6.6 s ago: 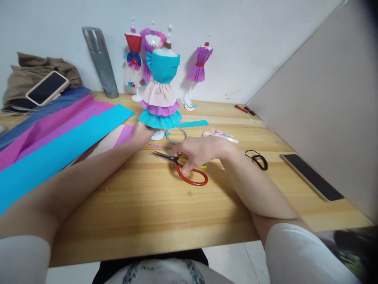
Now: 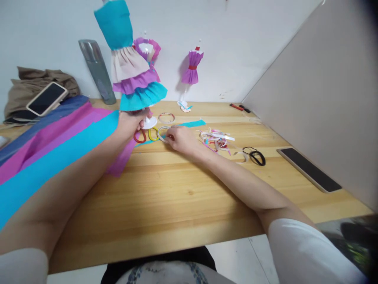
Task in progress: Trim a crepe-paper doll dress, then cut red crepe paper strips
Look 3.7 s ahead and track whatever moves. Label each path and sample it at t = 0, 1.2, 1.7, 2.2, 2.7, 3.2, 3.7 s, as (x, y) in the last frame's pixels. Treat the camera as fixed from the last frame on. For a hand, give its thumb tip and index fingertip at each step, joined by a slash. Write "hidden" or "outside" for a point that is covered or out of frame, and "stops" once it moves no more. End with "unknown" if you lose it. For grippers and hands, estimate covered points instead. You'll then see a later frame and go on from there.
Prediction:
mannequin with teal, pink and purple tiered dress: (131, 66) hidden (177, 115) (170, 112) (183, 104) (178, 108) (178, 107)
thin teal crepe paper scrap: (158, 140) (184, 158) (201, 153) stops
right hand: (167, 137)/(166, 139) (189, 158)/(189, 164) (188, 109)/(178, 99) (167, 106)/(167, 101) (181, 97)/(181, 95) (178, 100)/(181, 100) (176, 99)/(180, 102)

